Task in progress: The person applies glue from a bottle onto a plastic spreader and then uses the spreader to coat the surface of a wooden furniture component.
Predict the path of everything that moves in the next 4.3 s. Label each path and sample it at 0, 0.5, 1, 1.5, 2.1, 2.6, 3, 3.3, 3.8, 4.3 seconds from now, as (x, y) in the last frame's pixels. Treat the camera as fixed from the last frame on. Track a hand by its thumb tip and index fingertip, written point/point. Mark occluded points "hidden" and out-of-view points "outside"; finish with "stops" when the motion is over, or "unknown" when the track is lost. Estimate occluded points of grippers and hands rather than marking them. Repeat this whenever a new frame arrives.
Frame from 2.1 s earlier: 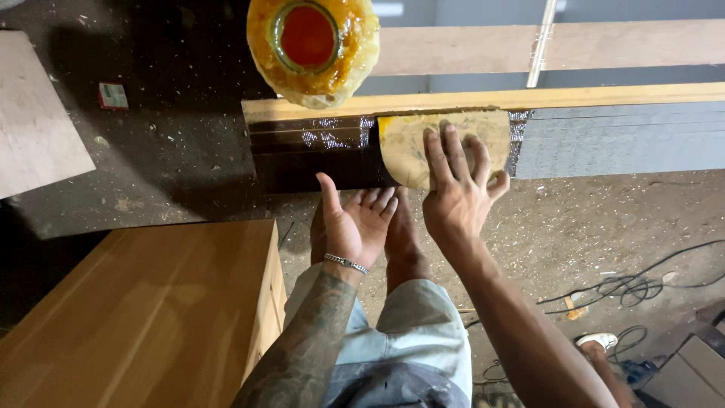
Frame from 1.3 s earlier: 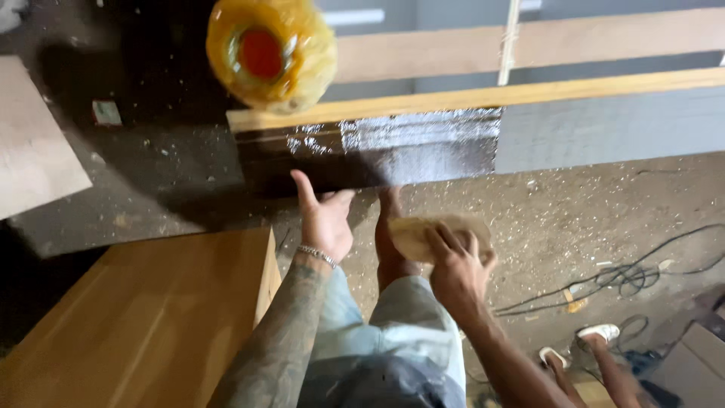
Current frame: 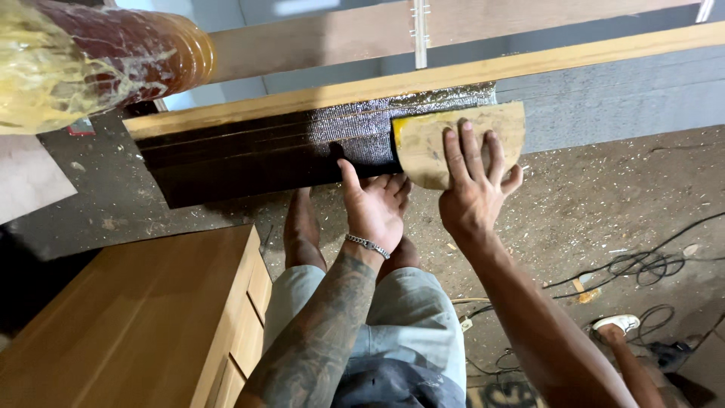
plastic bottle of amber glue: (85, 59) (85, 59) (85, 59) (85, 59) (86, 41) hidden hidden hidden hidden hidden
rounded yellowish glue spreader: (458, 142) (455, 124) (456, 176) (491, 241) (635, 336) (710, 371) outside outside outside outside
left hand: (336, 159)/(391, 168) (336, 156)/(392, 166) (327, 150)/(388, 165) (353, 197)/(313, 177) (217, 36)/(205, 63) (141, 92)/outside unknown
right hand: (466, 174)/(448, 130) (462, 154)/(440, 111) (465, 209)/(440, 167) (505, 270)/(491, 240) (628, 358)/(601, 348) (717, 400)/(711, 349) outside outside outside outside

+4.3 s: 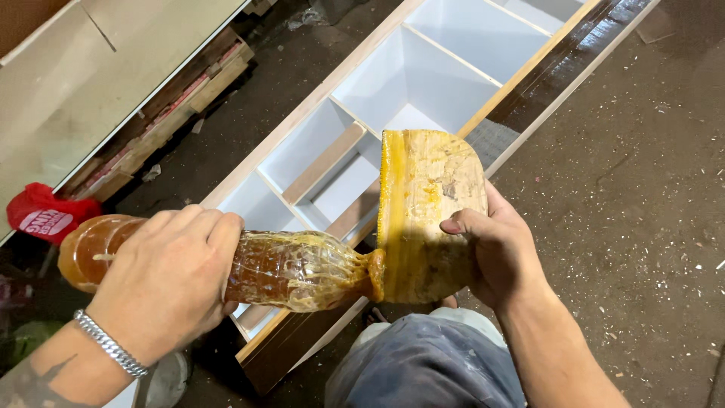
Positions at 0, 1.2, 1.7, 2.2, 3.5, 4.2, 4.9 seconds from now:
plastic bottle of amber glue: (244, 266) (256, 162) (308, 189) (360, 242) (332, 118) (354, 134) hidden
rounded yellowish glue spreader: (431, 215) (400, 255) (411, 268) (433, 285) (553, 171) (492, 166) (407, 235)
left hand: (229, 278)/(223, 255) (238, 199)/(222, 151) (297, 225)/(283, 182) (363, 279)/(338, 243) (360, 118)/(341, 119) (358, 161)/(337, 168) (395, 298)/(396, 302)
right hand: (450, 230)/(442, 182) (416, 264)/(415, 195) (435, 270)/(426, 210) (444, 268)/(434, 213) (564, 170)/(548, 169) (505, 180)/(489, 173) (419, 240)/(397, 232)

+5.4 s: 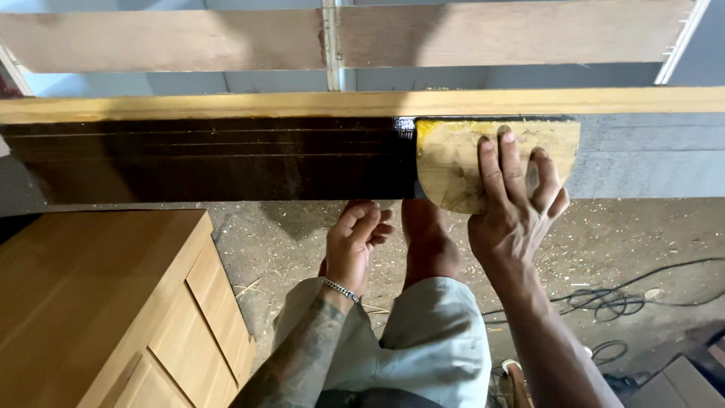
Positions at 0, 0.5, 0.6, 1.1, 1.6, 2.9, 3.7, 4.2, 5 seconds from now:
rounded yellowish glue spreader: (496, 162) (488, 156) (488, 160) (489, 157) (478, 177) (576, 163) (581, 168) (558, 211) (653, 169)
left hand: (378, 208)/(379, 209) (385, 200)/(387, 205) (387, 199)/(388, 204) (387, 201)/(387, 204) (384, 202)/(384, 205) (451, 233)/(456, 212) (449, 230)/(456, 210) (395, 194)/(456, 201) (518, 229)/(532, 208)
right hand: (506, 193)/(483, 141) (500, 194)/(476, 138) (501, 195)/(475, 142) (498, 199)/(475, 137) (494, 222)/(466, 162) (580, 184)/(577, 144) (591, 199)/(581, 146) (565, 236)/(550, 192) (654, 197)/(659, 150)

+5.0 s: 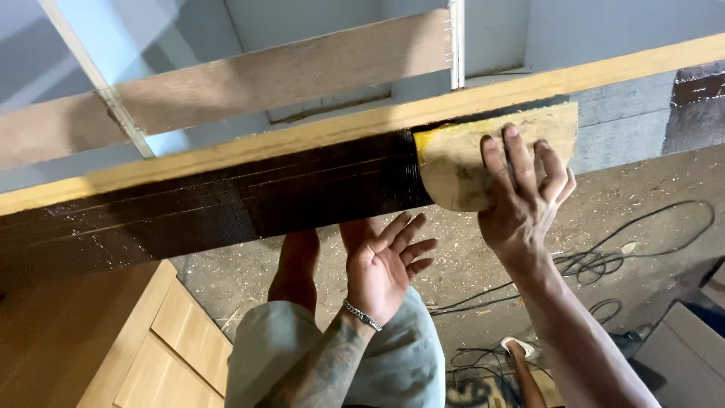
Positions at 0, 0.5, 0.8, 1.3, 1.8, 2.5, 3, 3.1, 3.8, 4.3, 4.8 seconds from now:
rounded yellowish glue spreader: (494, 155) (493, 169) (480, 150) (476, 203) (561, 222) (563, 133) (564, 150) (564, 145) (550, 201) (627, 189) (643, 115)
left hand: (387, 236)/(407, 210) (375, 226)/(402, 204) (337, 216)/(385, 204) (300, 210)/(383, 195) (352, 206)/(398, 219) (433, 210)/(444, 199) (434, 209)/(446, 194) (436, 207)/(444, 194) (385, 209)/(443, 182) (436, 196)/(474, 200) (468, 174)/(500, 192)
right hand: (509, 181)/(485, 139) (514, 206)/(487, 154) (504, 189)/(468, 132) (501, 233)/(469, 189) (565, 246)/(566, 203) (574, 166)/(562, 116) (581, 176)/(566, 133) (578, 172)/(561, 130) (580, 230)/(541, 192) (629, 202)/(621, 172) (647, 135)/(638, 97)

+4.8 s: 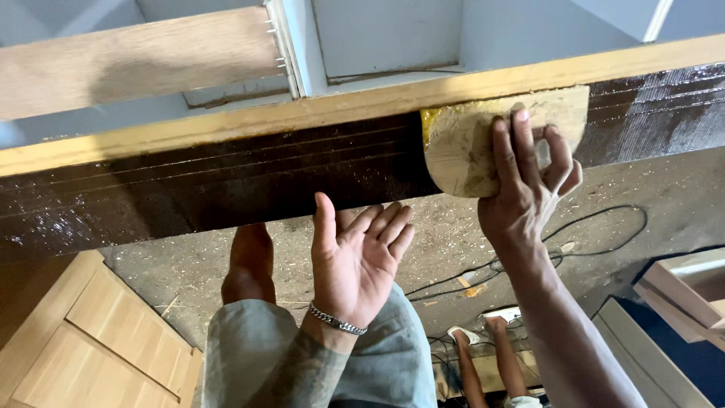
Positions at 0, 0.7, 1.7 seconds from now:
rounded yellowish glue spreader: (503, 139) (492, 144) (484, 235)
left hand: (313, 194)/(380, 206) (310, 188)/(382, 203) (301, 182)/(378, 192)
right hand: (511, 159)/(494, 122) (509, 173)/(485, 125) (510, 264)/(484, 215)

